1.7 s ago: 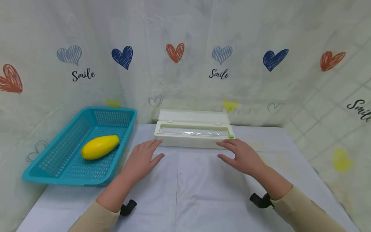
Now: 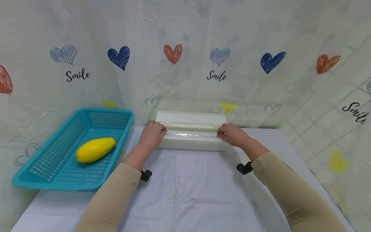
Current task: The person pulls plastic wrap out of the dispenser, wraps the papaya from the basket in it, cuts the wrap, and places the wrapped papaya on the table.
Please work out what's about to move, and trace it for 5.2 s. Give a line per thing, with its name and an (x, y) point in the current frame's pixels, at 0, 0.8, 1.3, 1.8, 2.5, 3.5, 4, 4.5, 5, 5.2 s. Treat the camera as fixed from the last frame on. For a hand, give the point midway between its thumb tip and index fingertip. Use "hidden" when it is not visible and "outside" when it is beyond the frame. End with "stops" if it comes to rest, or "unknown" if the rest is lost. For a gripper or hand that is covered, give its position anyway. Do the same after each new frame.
clear plastic wrap sheet: (192, 135) (192, 135) (191, 135) (191, 134) (191, 132) (192, 131) (192, 130) (193, 130) (193, 127) (193, 127)
left hand: (171, 132) (172, 132) (171, 131) (171, 127) (171, 130) (170, 127) (171, 128) (170, 124) (169, 123) (169, 121)
right hand: (224, 137) (223, 135) (221, 137) (222, 138) (224, 132) (225, 132) (224, 127) (226, 133) (229, 124) (229, 121)

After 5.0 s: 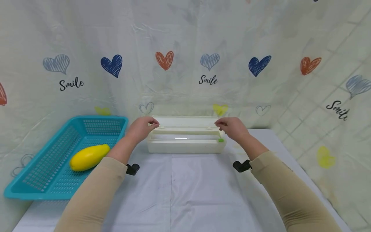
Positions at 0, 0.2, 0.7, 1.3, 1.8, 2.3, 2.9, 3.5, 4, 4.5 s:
clear plastic wrap sheet: (187, 130) (187, 130) (187, 127) (187, 125) (187, 122) (187, 121) (188, 118) (188, 117) (189, 116) (190, 120)
left hand: (163, 127) (163, 125) (162, 121) (161, 117) (158, 114) (158, 110) (157, 105) (156, 100) (156, 100) (154, 112)
right hand: (221, 125) (221, 123) (223, 118) (225, 113) (226, 108) (229, 104) (232, 100) (237, 96) (242, 95) (245, 107)

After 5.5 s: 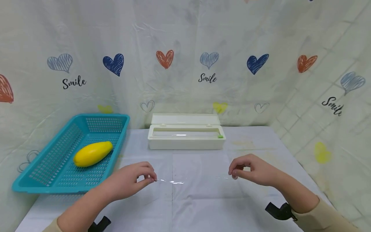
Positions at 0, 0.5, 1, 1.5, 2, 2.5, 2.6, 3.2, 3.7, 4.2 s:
clear plastic wrap sheet: (190, 159) (188, 166) (187, 168) (186, 168) (187, 169) stops
left hand: (159, 183) (162, 199) (162, 201) (164, 201) (161, 201) (153, 193) (151, 189) (124, 147) (106, 142) (99, 147)
right hand: (237, 174) (229, 192) (224, 200) (223, 184) (227, 193) (232, 187) (231, 181) (228, 141) (227, 132) (225, 136)

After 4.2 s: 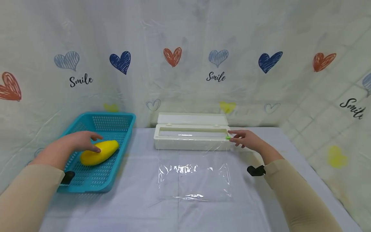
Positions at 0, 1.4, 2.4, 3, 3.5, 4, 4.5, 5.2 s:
yellow papaya: (99, 153) (104, 141) (150, 131) (193, 151) (197, 158) (197, 158) (194, 156) (194, 156)
left hand: (105, 147) (110, 140) (153, 130) (196, 152) (200, 158) (200, 158) (192, 159) (168, 195)
right hand: (234, 137) (234, 137) (235, 137) (235, 138) (235, 137) (235, 137) (241, 143) (234, 197)

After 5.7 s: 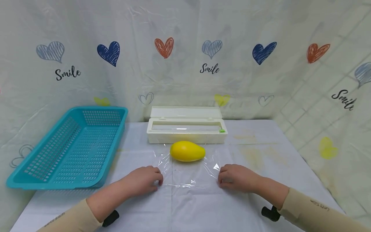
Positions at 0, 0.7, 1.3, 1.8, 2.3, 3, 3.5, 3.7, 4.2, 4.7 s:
clear plastic wrap sheet: (189, 167) (190, 161) (190, 153) (190, 150) stops
left hand: (162, 189) (163, 177) (166, 158) (169, 146) (169, 146) (166, 149) (168, 143) (178, 150) (188, 153) (188, 153)
right hand: (226, 186) (230, 174) (229, 154) (225, 146) (223, 149) (226, 150) (228, 142) (215, 149) (199, 154) (198, 152)

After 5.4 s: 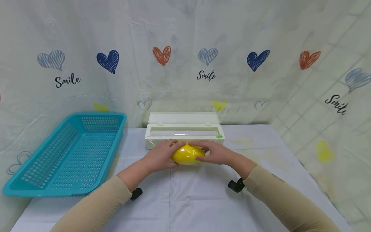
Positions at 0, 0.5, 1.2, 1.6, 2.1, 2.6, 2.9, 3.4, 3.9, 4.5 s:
yellow papaya: (188, 154) (186, 152) (185, 148) (187, 145) (187, 142) (185, 141) (185, 139) (186, 137) (186, 136) (186, 134)
clear plastic wrap sheet: (188, 153) (186, 151) (185, 147) (186, 144) (187, 142) (185, 140) (185, 139) (186, 137) (186, 135) (186, 133)
left hand: (187, 156) (186, 152) (185, 151) (186, 148) (186, 145) (186, 142) (185, 138) (185, 138) (185, 139) (184, 135)
right hand: (196, 152) (192, 157) (192, 151) (192, 146) (193, 141) (192, 146) (193, 143) (192, 139) (192, 136) (199, 137)

